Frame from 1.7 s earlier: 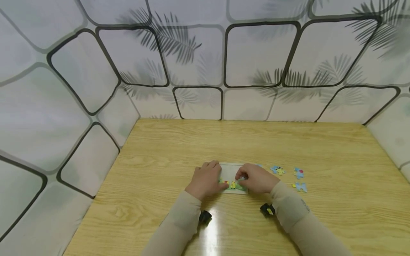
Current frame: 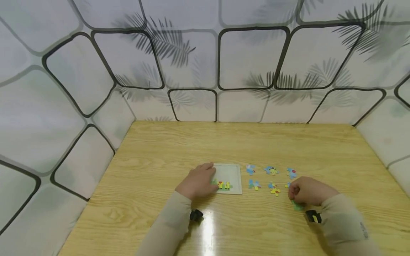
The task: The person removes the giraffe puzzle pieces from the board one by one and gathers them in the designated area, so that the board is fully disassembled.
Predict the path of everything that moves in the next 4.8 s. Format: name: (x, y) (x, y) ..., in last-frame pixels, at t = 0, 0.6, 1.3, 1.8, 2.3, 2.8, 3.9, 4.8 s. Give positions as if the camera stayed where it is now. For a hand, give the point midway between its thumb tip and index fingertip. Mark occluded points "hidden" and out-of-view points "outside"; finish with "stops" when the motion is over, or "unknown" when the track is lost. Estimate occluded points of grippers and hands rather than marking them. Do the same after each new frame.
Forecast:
green puzzle piece with yellow giraffe legs: (227, 186) (227, 186) (222, 187) (223, 186) (226, 184) (257, 188) (272, 205) hidden
right hand: (294, 199) (254, 191) (222, 184) (224, 188) (229, 181) (258, 186) (270, 202) (225, 183)

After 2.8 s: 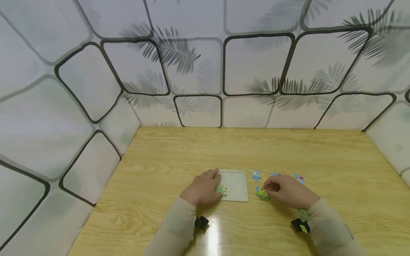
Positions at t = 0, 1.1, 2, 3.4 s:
green puzzle piece with yellow giraffe legs: (263, 194) (279, 212) hidden hidden
right hand: (264, 193) (277, 210) (230, 188) (228, 185)

